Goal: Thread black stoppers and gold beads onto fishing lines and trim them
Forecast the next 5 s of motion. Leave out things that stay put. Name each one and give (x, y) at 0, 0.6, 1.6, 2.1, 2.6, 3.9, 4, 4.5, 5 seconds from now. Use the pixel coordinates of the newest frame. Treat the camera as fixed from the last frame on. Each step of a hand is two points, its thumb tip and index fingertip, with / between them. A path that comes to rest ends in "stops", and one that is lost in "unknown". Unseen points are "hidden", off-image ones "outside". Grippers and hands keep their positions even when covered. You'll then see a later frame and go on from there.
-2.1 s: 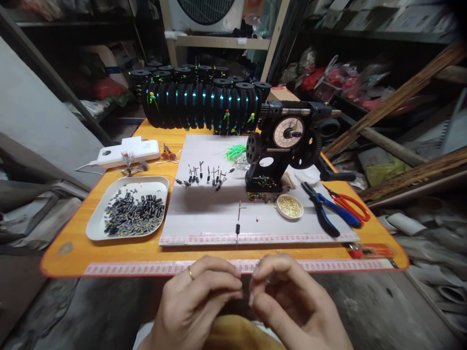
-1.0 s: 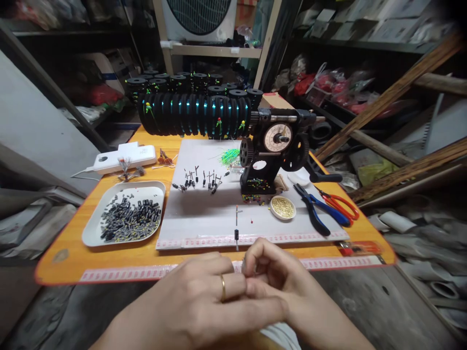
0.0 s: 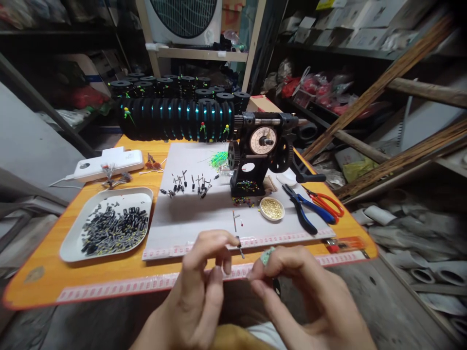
fishing line with black stopper and gold fitting: (239, 243) (228, 238) (214, 241) (207, 229) (215, 234) (215, 230) (212, 231) (221, 239) (220, 238)
left hand: (219, 267)/(227, 238) (241, 273)/(256, 263) (217, 263)/(233, 277) (216, 245)/(224, 249) (226, 254)/(237, 255) (217, 255)/(234, 253) (220, 259)/(236, 252) (220, 246)/(216, 254) (224, 257)/(224, 260)
right hand: (263, 280)/(266, 284) (263, 265)/(264, 259) (256, 253)/(256, 256) (258, 258)/(258, 272) (250, 261)/(263, 263) (243, 249)/(235, 261) (242, 251)/(234, 261) (232, 243)/(221, 248) (246, 255)/(231, 253)

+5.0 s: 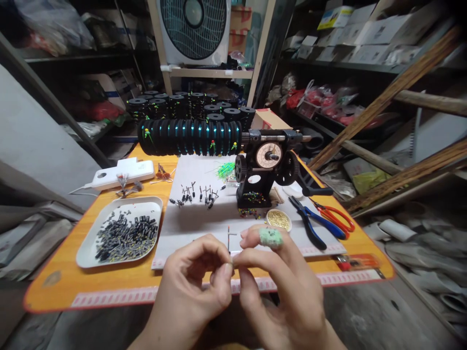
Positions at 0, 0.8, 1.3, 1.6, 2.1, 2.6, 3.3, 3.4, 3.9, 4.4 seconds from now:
fishing line with black stopper and gold fitting: (229, 251) (226, 244) (220, 248) (223, 250) (228, 248) stops
left hand: (232, 271)/(233, 274) (232, 276)/(241, 260) (232, 277)/(240, 280) (229, 279)/(235, 287) (239, 275)/(237, 289) (241, 281)/(237, 294) (236, 279)/(230, 295) (230, 278)/(229, 295) (236, 285)/(236, 298) (225, 294)/(232, 298)
right hand: (254, 269)/(240, 266) (255, 274)/(247, 274) (250, 275)/(245, 284) (248, 277)/(244, 287) (245, 281)/(245, 291) (243, 286)/(241, 293) (251, 294)/(243, 293) (251, 289)/(245, 295) (239, 289)/(238, 299) (235, 285)/(239, 300)

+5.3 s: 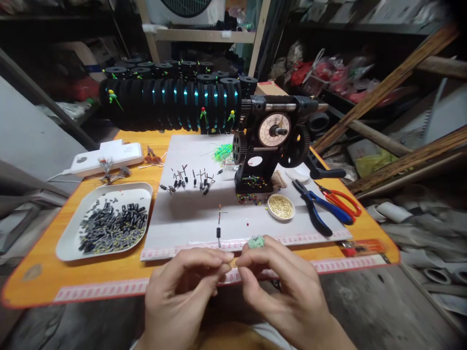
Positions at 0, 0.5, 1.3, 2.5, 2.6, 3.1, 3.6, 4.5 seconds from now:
fishing line with black stopper and gold fitting: (218, 233) (221, 231) (224, 216) (238, 217) (231, 218) (229, 220) (234, 222) (244, 238)
left hand: (221, 266)/(220, 269) (216, 262)/(229, 256) (208, 243)/(215, 250) (208, 241)/(215, 248) (208, 242)/(215, 249) (208, 241)/(215, 249) (221, 270)/(232, 278) (264, 253)/(266, 271)
right hand: (244, 268)/(239, 273) (247, 259)/(245, 267) (239, 244)/(236, 250) (252, 246)/(249, 251) (252, 247)/(249, 253) (251, 245)/(249, 251) (254, 256)/(250, 261) (258, 307)/(252, 312)

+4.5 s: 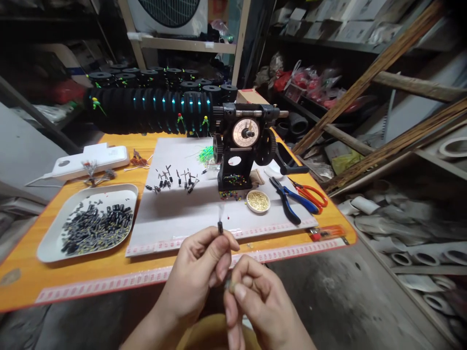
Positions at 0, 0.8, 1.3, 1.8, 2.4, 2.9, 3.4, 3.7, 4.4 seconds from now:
fishing line with black stopper and gold fitting: (220, 228) (216, 238) (207, 228) (211, 234) (225, 225) (220, 229) (212, 229) (211, 225) (220, 204)
left hand: (234, 237)/(238, 254) (225, 249)/(226, 263) (249, 301)/(242, 264) (227, 288)/(238, 261) (224, 284)/(242, 280) unknown
right hand: (230, 283)/(229, 293) (223, 285)/(223, 301) (241, 302)/(224, 281) (242, 283)/(243, 295) (249, 281)/(245, 285) (247, 283)/(243, 293) (233, 284)/(229, 285) (237, 274)/(232, 283) (235, 235)/(231, 241)

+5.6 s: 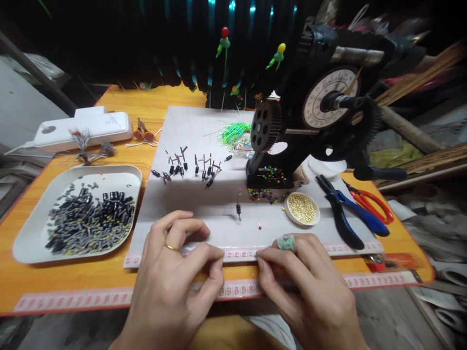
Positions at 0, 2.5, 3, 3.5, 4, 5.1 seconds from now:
red-handled scissors: (369, 202) outside outside (393, 279) (413, 226) outside
fishing line with black stopper and gold fitting: (239, 210) (235, 261) (235, 261) (234, 262) (237, 280) (257, 250)
left hand: (207, 256)/(217, 259) (232, 308)/outside (229, 314)/outside (233, 319)/outside outside unknown
right hand: (266, 259)/(261, 261) outside unknown

